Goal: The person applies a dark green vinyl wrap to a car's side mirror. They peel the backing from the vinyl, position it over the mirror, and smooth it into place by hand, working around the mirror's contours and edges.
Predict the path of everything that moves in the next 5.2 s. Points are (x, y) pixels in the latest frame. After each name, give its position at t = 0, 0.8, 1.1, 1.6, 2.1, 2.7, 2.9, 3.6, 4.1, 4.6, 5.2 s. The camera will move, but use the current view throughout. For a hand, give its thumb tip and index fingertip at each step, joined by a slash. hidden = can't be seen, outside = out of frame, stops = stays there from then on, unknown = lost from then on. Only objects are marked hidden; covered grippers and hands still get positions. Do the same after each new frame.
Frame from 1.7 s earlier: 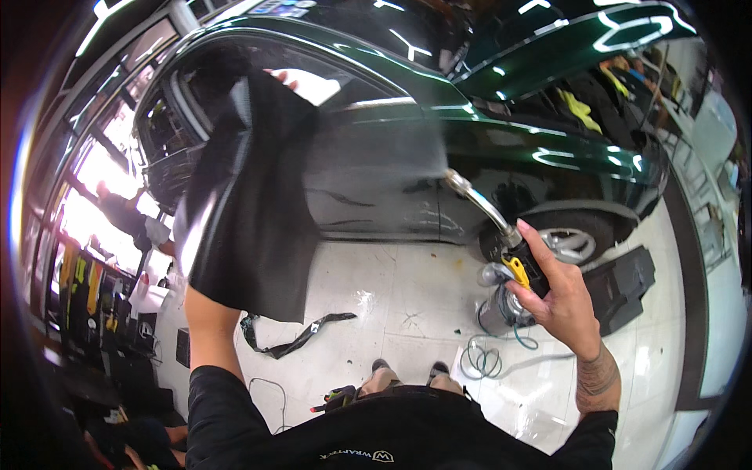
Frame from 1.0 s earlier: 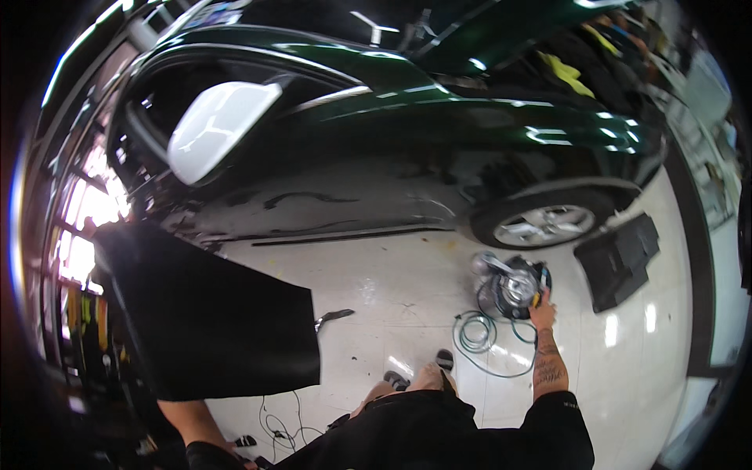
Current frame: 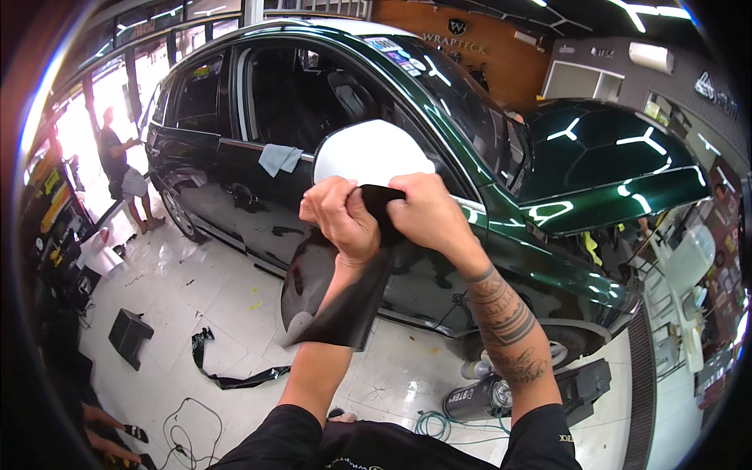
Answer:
dark green vinyl wrap sheet: (347, 282) (421, 216) (387, 193) (346, 180) (353, 178) (357, 168) (370, 165) stops
gray trigger spray bottle: (475, 369) (475, 369) (475, 369) (475, 369) (475, 369) (475, 369) (475, 369) (475, 369) (475, 369) (515, 339) (514, 223)
left hand: (357, 182)/(344, 180) (323, 250)/(321, 245) (280, 186)/(275, 184) (259, 162)/(252, 170) (275, 165)/(272, 162) (319, 200)/(319, 182) (283, 320)/(283, 319) (307, 355)/(307, 356) (314, 377)/(313, 376) (341, 390)/(339, 387) (317, 396)/(319, 393)
right hand: (391, 198)/(385, 190) (519, 135)/(514, 140) (498, 137)/(495, 141) (423, 119)/(428, 118) (415, 127)/(422, 123) (389, 152)/(393, 139) (416, 149)/(419, 138) (431, 386)/(427, 385) (496, 380)/(485, 380) (515, 338)/(546, 333) (526, 209)/(527, 188)

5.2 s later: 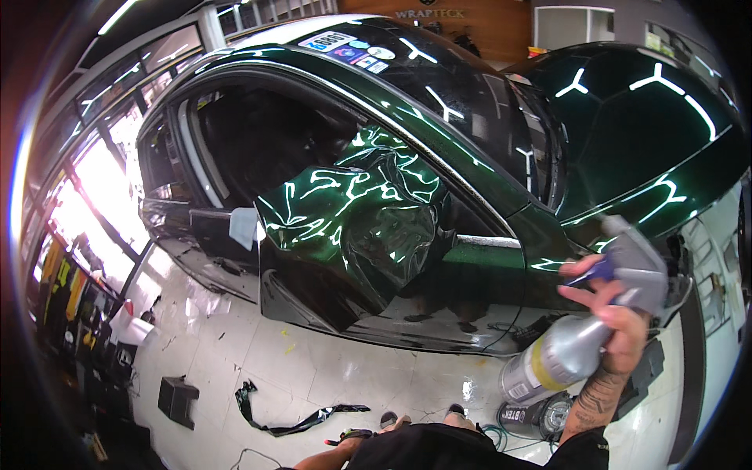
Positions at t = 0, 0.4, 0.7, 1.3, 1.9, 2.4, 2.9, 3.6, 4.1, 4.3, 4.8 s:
dark green vinyl wrap sheet: (347, 229) (347, 229) (347, 229) (347, 229) (347, 229) (347, 229) (347, 229) (347, 229) (347, 229) (347, 229) (369, 233)
gray trigger spray bottle: (576, 341) (515, 404) (533, 425) (515, 414) (526, 412) (532, 412) (521, 406) (521, 406) (521, 406) hidden hidden
black squeegee: hidden hidden hidden hidden hidden hidden hidden (439, 395) (464, 424) (490, 419) (554, 400)
left hand: (364, 448)/(366, 442) (351, 442)/(355, 436) (368, 427)/(372, 420) (372, 437)/(377, 429) (377, 451)/(380, 448) (395, 444)/(391, 439) (392, 439)/(392, 435) (432, 396)/(418, 387) (434, 360)/(440, 335) (423, 320)/(422, 300) (402, 276)/(422, 274)
right hand: (597, 319)/(594, 252) (516, 395)/(524, 385) (544, 411)/(556, 413) (508, 429)/(534, 429) (544, 424)/(552, 416) (545, 419)/(553, 412) (546, 398)/(552, 391) (450, 392)/(442, 374) (490, 381)/(496, 371) (485, 320)/(486, 298) (460, 210)/(452, 216)

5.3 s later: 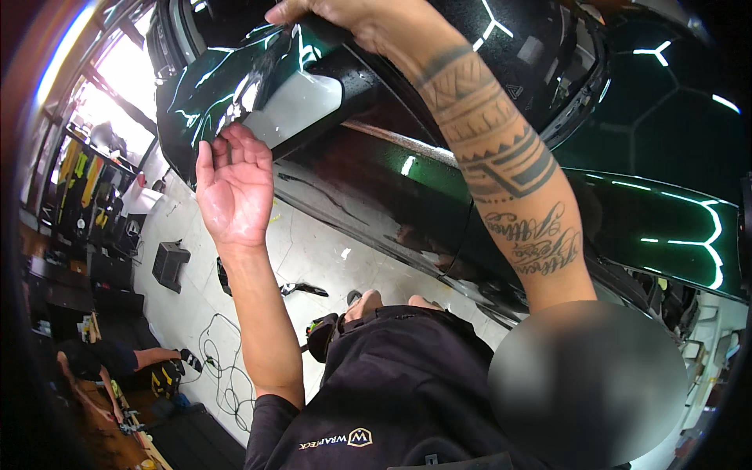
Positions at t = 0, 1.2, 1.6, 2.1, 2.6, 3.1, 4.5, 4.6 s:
dark green vinyl wrap sheet: (229, 94) (241, 105) (258, 115) (250, 119) (259, 113) (260, 120) (262, 130) (263, 131)
black squeegee: (461, 465) (472, 149) (364, 98) (291, 107) (358, 125) (369, 109) (400, 131) (390, 131)
left hand: (198, 149)/(209, 150) (241, 118)/(256, 105) (313, 131)/(315, 124) (328, 134)/(317, 125) (333, 134)/(331, 129) (335, 131)/(338, 134) (174, 241)/(178, 226) (175, 242)/(179, 227)
right hand: (271, 28)/(284, 24) (468, 155)/(480, 117) (372, 93)/(345, 74) (288, 106)/(274, 98) (354, 112)/(333, 109) (356, 96)/(332, 94) (385, 146)/(358, 150) (376, 133)/(348, 133)

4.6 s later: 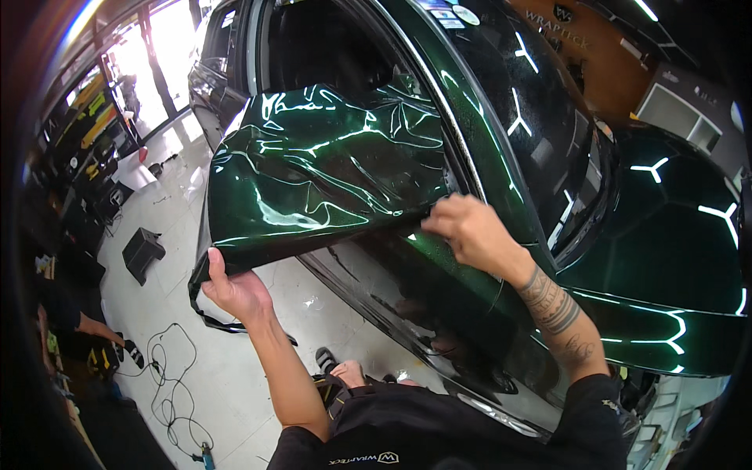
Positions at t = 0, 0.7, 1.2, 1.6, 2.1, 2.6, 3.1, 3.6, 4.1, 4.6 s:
dark green vinyl wrap sheet: (323, 174) (335, 159) (348, 158) (359, 150) (360, 149) (333, 149) (328, 128) (332, 144) (310, 165) (313, 168)
black squeegee: (432, 216) (393, 385) (482, 353) stops
left hand: (210, 253)/(217, 238) (340, 65)/(320, 72) (374, 55)/(355, 58) (364, 62)/(353, 54) (307, 83)/(276, 96) (261, 88)/(240, 108) (219, 88)/(176, 103) (182, 64)/(153, 89) (182, 22)/(175, 34) (163, 69)/(165, 70)
right hand: (447, 228)/(425, 219) (356, 381)/(358, 366) (365, 45)/(355, 52) (343, 42)/(356, 66) (342, 48)/(364, 63) (341, 51)/(370, 63) (345, 52)/(376, 62) (337, 41)/(361, 61) (343, 33)/(349, 56) (329, 41)/(338, 62)

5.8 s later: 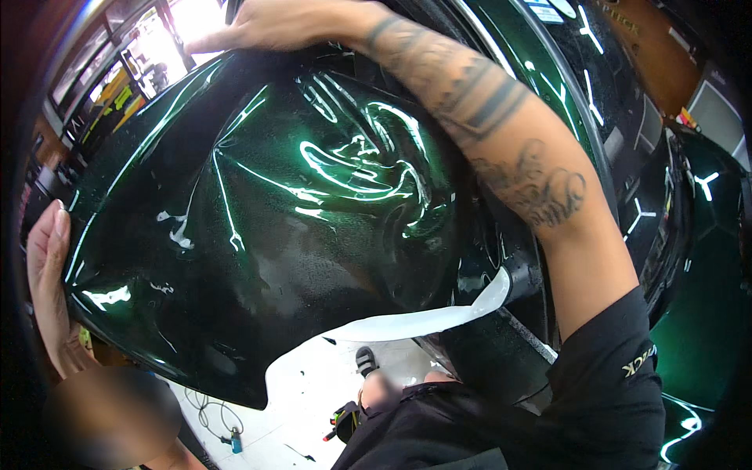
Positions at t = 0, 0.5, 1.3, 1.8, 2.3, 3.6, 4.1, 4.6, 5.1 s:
dark green vinyl wrap sheet: (270, 217) (285, 235) (314, 269) (380, 226) (388, 290) (384, 244) (392, 255) (389, 244) (380, 247)

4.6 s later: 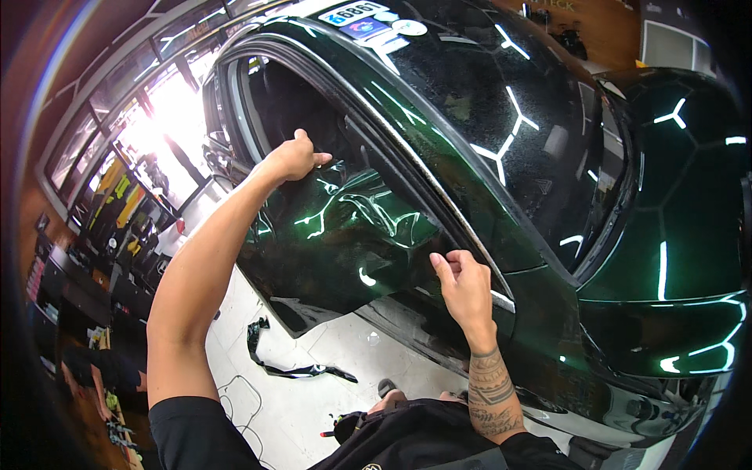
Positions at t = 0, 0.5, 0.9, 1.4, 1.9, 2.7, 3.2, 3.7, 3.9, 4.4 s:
dark green vinyl wrap sheet: (341, 241) (337, 246) (341, 246) (335, 247) (341, 242) (345, 243) (325, 235) (329, 226) (326, 229) (325, 223)
left hand: (332, 149)/(301, 145) (328, 146)/(302, 153) (363, 340)/(383, 319) (289, 315)/(295, 294) (302, 287)/(313, 260) (378, 274)/(365, 262) (320, 298)/(350, 246) (358, 291)/(362, 265) (366, 287)/(372, 269) (390, 284)/(382, 269)
right hand: (434, 255)/(448, 254) (433, 257)/(407, 258) (423, 276)/(420, 270) (431, 251)/(422, 252) (411, 200)/(393, 223) (417, 219)/(417, 207) (367, 193)/(332, 183) (432, 216)/(404, 221) (447, 235)/(412, 244) (428, 243)/(412, 247)

